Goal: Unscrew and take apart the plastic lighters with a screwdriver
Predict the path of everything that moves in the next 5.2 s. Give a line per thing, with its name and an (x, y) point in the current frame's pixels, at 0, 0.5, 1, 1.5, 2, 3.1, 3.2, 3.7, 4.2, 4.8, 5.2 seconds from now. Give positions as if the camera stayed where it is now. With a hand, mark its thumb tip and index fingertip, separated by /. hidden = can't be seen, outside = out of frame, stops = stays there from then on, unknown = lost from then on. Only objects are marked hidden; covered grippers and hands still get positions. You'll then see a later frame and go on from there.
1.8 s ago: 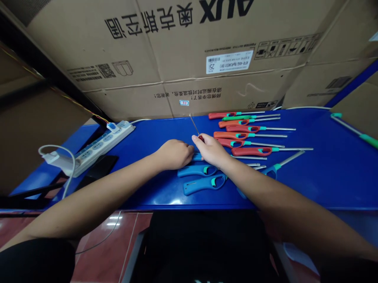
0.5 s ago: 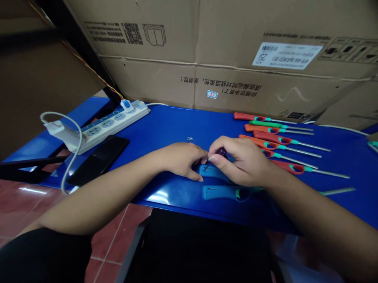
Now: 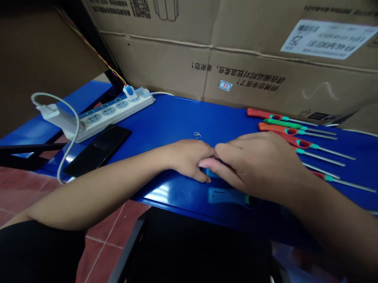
screwdriver with red and purple handle: (218, 157) (207, 157) (218, 160) (215, 158) (223, 158) (220, 159) (218, 158) (226, 161) (224, 161) (245, 157) (295, 138)
left hand: (208, 179)/(211, 172) (209, 179)/(209, 165) (209, 179)/(212, 165) (210, 180)/(214, 163) (211, 180)/(215, 165) (212, 179)/(215, 165) (213, 180)/(216, 164) (212, 180)/(216, 165) (212, 179)/(216, 165) (213, 180)/(218, 165) (213, 168)/(217, 170)
right hand: (205, 160)/(222, 165) (209, 160)/(207, 154) (214, 168)/(199, 148) (213, 157)/(208, 148) (221, 168)/(205, 149) (216, 162)/(224, 152) (218, 155)/(223, 153) (226, 167)/(206, 146) (226, 163)/(220, 156) (259, 157)/(241, 165) (294, 133)/(307, 128)

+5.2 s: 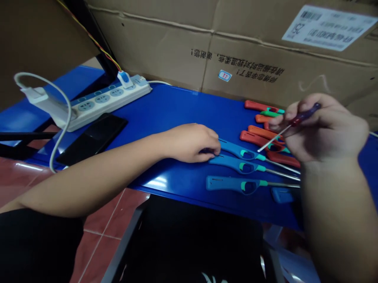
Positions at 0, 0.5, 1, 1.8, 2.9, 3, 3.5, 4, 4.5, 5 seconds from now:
screwdriver with red and purple handle: (292, 126) (237, 157) (234, 159) (239, 174) (237, 176) (237, 176) (236, 176) (236, 176) (235, 177) (244, 160)
left hand: (212, 157)/(215, 159) (213, 158)/(211, 161) (212, 159)/(212, 161) (213, 160)/(209, 161) (217, 161)/(210, 159) (215, 161)/(210, 158) (216, 160)/(210, 159) (206, 133)/(202, 132) (197, 125)/(195, 124) (217, 202)/(215, 170)
right hand: (291, 121)/(304, 115) (233, 147)/(233, 144) (232, 148)/(231, 146) (228, 156)/(226, 156) (225, 157)/(226, 158) (225, 157)/(227, 158) (223, 155)/(226, 159) (224, 157)/(225, 157) (223, 158)/(225, 159) (246, 146)/(241, 149)

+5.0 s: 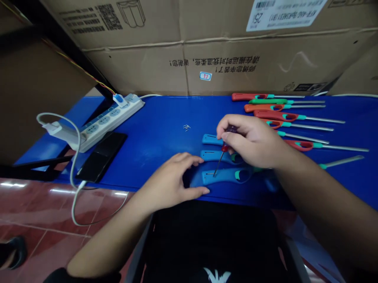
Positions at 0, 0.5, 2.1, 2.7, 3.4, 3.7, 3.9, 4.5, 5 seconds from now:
screwdriver with red and purple handle: (224, 150) (213, 169) (199, 174) (201, 173) (202, 173) (205, 168) (202, 172) (206, 168) (209, 165)
left hand: (208, 193)/(205, 165) (210, 189)/(208, 170) stops
right hand: (224, 137)/(220, 141) (216, 167)/(212, 174) (203, 180)/(188, 174) (193, 166)/(200, 161) (199, 171)/(198, 163) (201, 174)/(194, 167) (200, 172)/(190, 166) (201, 167)/(198, 161) (205, 170)/(189, 161)

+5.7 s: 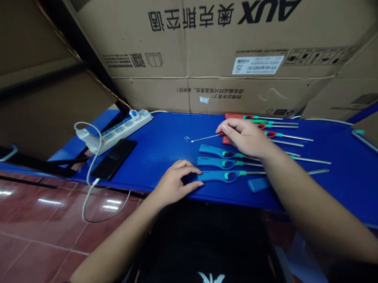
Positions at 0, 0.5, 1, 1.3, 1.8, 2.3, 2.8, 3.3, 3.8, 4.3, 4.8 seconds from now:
screwdriver with red and purple handle: (217, 135) (206, 143) (204, 144) (204, 147) stops
left hand: (202, 183)/(203, 174) (200, 175)/(197, 177) (199, 175)/(199, 178) (200, 175)/(199, 176) (205, 171)/(196, 175) (203, 176)/(198, 174) (201, 178)/(197, 176) (202, 175)/(199, 177) (198, 184)/(194, 185) (203, 183)/(198, 187) (198, 178)/(197, 178)
right hand: (220, 129)/(216, 135) (211, 136)/(207, 143) (209, 139)/(206, 145) (208, 141)/(205, 147) (208, 144)/(204, 150) stops

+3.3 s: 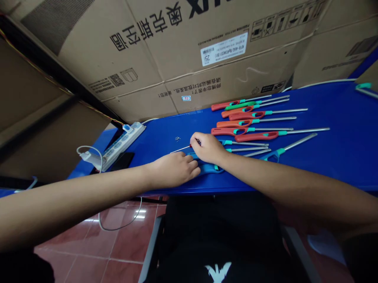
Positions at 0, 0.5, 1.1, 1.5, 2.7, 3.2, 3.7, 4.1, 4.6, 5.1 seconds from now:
screwdriver with red and purple handle: (189, 146) (189, 147) (189, 147) (189, 147) (189, 148) (189, 148) (189, 148) (189, 149) (189, 149) (188, 138)
left hand: (190, 171)/(189, 174) (190, 180)/(185, 182) (193, 179)/(189, 183) (190, 175)/(188, 175) (191, 177)/(189, 175) (194, 176)/(190, 173) (197, 171)/(186, 173) (194, 174)/(188, 174) (172, 130)/(171, 131) (172, 133)/(174, 132)
right hand: (193, 140)/(191, 147) (192, 140)/(191, 147) (192, 140)/(191, 147) (192, 140)/(192, 148) (191, 142)/(191, 148) (192, 142)/(192, 148) (191, 142)/(192, 148) (191, 142)/(192, 148) (191, 142)/(190, 148) (191, 132)/(192, 135)

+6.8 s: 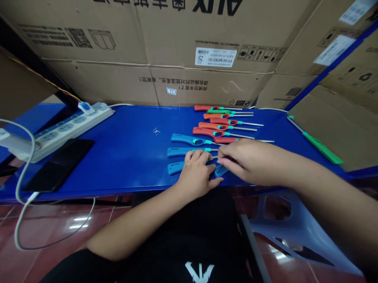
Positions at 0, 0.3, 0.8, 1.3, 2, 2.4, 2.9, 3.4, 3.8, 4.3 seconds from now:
screwdriver with red and purple handle: (219, 159) (215, 161) hidden hidden (221, 161) (222, 158) (227, 160) (224, 159) (223, 161) (227, 161)
right hand: (220, 162)/(224, 165) (218, 161)/(222, 160) (225, 162)/(215, 155) (224, 167)/(209, 162) (224, 167)/(207, 159) (223, 162)/(214, 153) (225, 165)/(212, 155) (225, 163)/(216, 158) (225, 163)/(210, 159) (228, 161)/(211, 148)

